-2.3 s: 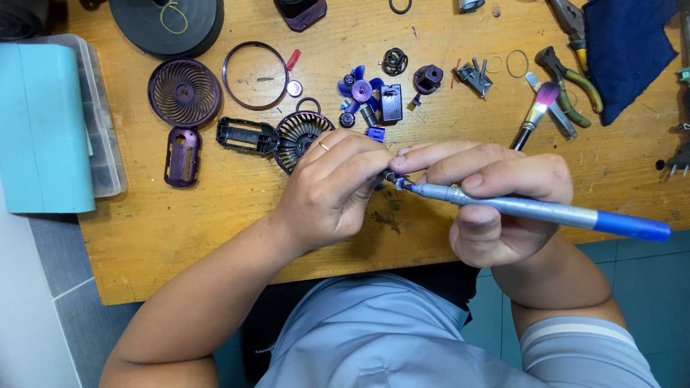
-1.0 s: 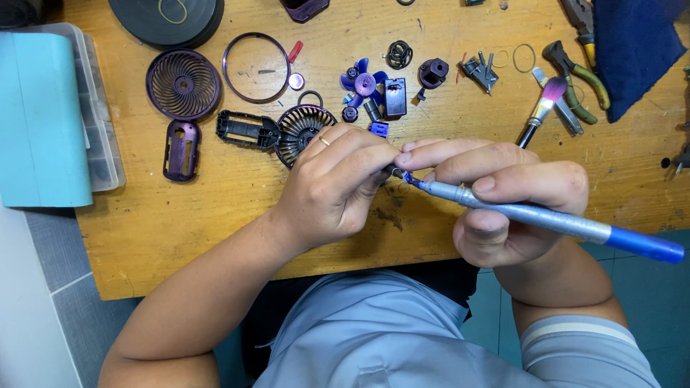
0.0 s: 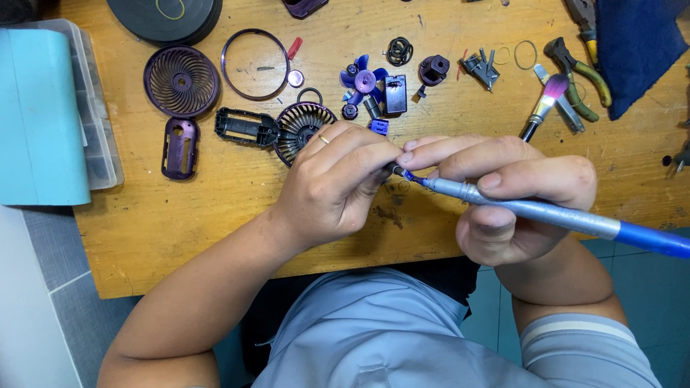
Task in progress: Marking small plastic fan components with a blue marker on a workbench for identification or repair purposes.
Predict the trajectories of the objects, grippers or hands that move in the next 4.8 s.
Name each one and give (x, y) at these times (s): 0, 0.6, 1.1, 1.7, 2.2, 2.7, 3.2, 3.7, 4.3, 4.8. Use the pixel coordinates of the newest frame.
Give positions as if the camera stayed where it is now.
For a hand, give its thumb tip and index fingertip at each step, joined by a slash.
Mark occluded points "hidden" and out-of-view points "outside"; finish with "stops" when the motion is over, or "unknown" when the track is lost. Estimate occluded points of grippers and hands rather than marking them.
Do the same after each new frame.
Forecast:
blue and silver marker: (556, 216) (551, 232) (543, 233) (547, 228) (550, 225) (530, 194) (487, 199) (480, 199) (482, 202) (484, 203)
thin black holder tool: (396, 169) (395, 167) (395, 167) (395, 166) (397, 168) (383, 175) (387, 187) stops
tiny plastic fan component: (408, 175) (408, 172) (407, 172) (408, 170) (408, 175) (386, 140) (378, 132) stops
left hand: (382, 160)/(400, 155) (384, 159)/(399, 153) (387, 161)/(398, 153) (389, 161)/(397, 151) (388, 159)/(398, 154) (385, 175)/(399, 165) (385, 181)/(398, 169) stops
right hand: (497, 217)/(500, 185) (485, 226)/(502, 195) (472, 221)/(493, 195) (478, 213)/(495, 189) (482, 214)/(500, 185) (482, 200)/(472, 158) (439, 192)/(441, 156) (429, 191)/(433, 155) stops

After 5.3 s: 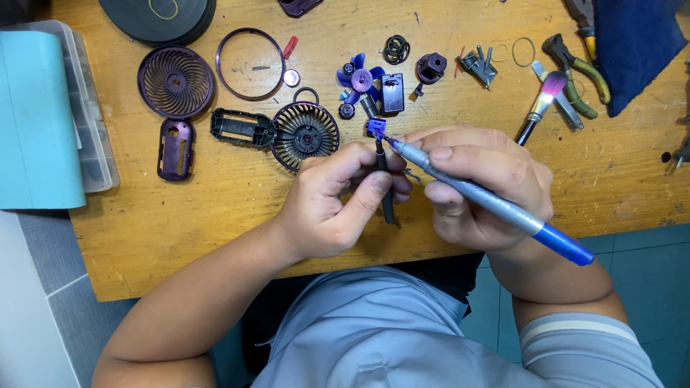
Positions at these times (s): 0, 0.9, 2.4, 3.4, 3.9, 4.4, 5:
blue and silver marker: (488, 199) (488, 201) (500, 201) (470, 208) (469, 211) (459, 225) (458, 232)
thin black holder tool: (385, 185) (384, 187) (382, 180) (386, 181) (387, 180) (381, 174) (373, 166)
tiny plastic fan component: (378, 134) (379, 134) (376, 128) (369, 138) (370, 149) (364, 157) (364, 160)
left hand: (384, 178)/(394, 172) (385, 179)/(394, 172) (389, 174)/(392, 155) (395, 178)/(379, 175) stops
right hand: (437, 194)/(439, 157) (437, 192)/(443, 157) (444, 194)/(447, 153) (427, 198)/(432, 160) (424, 204)/(429, 165) (415, 220)/(414, 186) (412, 226)/(410, 193)

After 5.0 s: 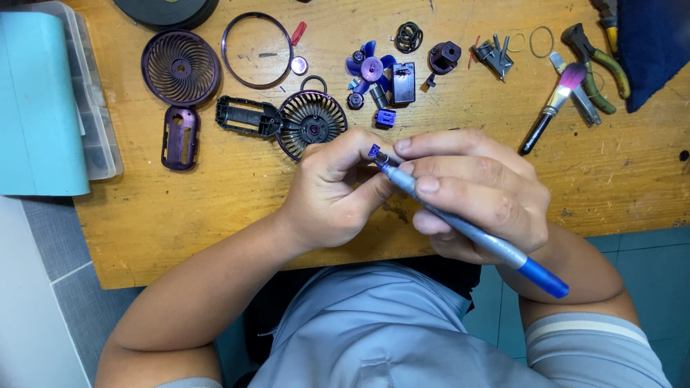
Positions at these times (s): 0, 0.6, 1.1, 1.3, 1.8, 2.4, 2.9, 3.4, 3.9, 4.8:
blue and silver marker: (472, 228) (474, 225) (478, 221) (477, 222) (476, 224) (482, 221) (485, 221) (484, 206) (518, 179) (507, 179)
thin black holder tool: (383, 158) (384, 157) (384, 156) (384, 156) (384, 155) (385, 158) (386, 160) (400, 169) (382, 171) (383, 150)
tiny plastic fan component: (374, 152) (375, 150) (376, 149) (377, 149) (376, 147) (376, 149) (377, 152) (378, 138) (399, 106) (368, 106)
left hand: (404, 172)/(392, 169) (405, 172)/(390, 168) (407, 173)/(398, 162) (407, 172)/(396, 164) (404, 170)/(394, 167) (408, 172)/(392, 167) (410, 176)/(394, 166) (408, 167)/(403, 159) (400, 148)/(401, 145) (378, 145)/(406, 132)
right hand: (424, 222)/(422, 187) (426, 217)/(426, 184) (431, 211)/(432, 177) (426, 214)/(430, 180) (425, 214)/(424, 183) (428, 209)/(432, 175) (436, 208)/(440, 173) (438, 198)/(436, 157) (469, 169)/(457, 130) (459, 166)/(459, 132)

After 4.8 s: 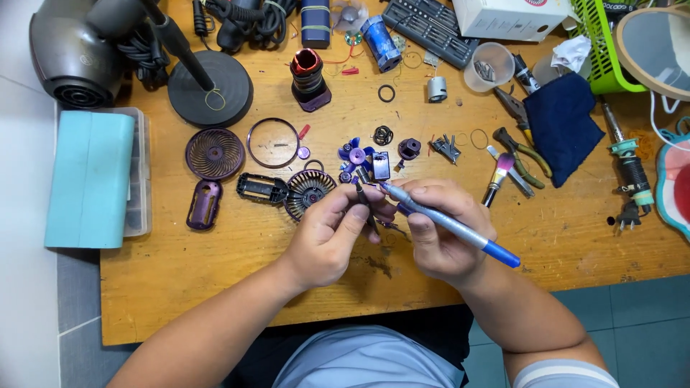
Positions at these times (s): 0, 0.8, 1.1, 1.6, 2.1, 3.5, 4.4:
blue and silver marker: (450, 223) (438, 243) (440, 245) stops
tiny plastic fan component: (355, 179) (365, 195) stops
left hand: (362, 206)/(382, 197) (373, 212)/(387, 206) stops
right hand: (417, 215)/(415, 193) (406, 242)/(405, 215) (407, 242)/(406, 216) (406, 241)/(405, 215) (405, 241)/(405, 217) (399, 241)/(396, 217) (400, 241)/(399, 216)

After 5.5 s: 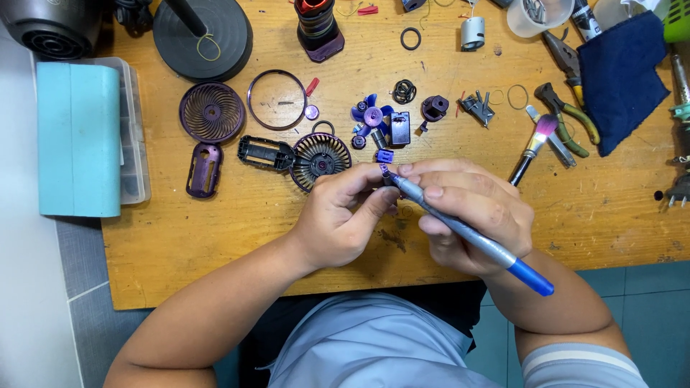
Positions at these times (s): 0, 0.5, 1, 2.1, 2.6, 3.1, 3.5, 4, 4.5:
blue and silver marker: (470, 233) (472, 231) (474, 221) (479, 206) (477, 203) (462, 213) (454, 217) stops
thin black holder tool: (388, 181) (388, 182) (389, 193) (376, 190) (382, 179) (397, 186) hidden hidden hidden
tiny plastic fan component: (384, 168) (384, 167) (380, 153) (366, 129) (366, 120) (375, 146) (375, 156) stops
left hand: (387, 187)/(404, 178) (388, 187)/(405, 180) (391, 187)/(406, 182) (374, 165)/(391, 162) (379, 173)/(395, 155) (398, 181)/(406, 164) (399, 186)/(404, 171) stops
right hand: (423, 226)/(422, 195) (423, 223)/(423, 192) (425, 213)/(424, 184) (438, 197)/(442, 170) (433, 190)/(437, 160) (418, 204)/(420, 175) (413, 209)/(413, 180) (413, 209)/(411, 181) (410, 213)/(411, 186)

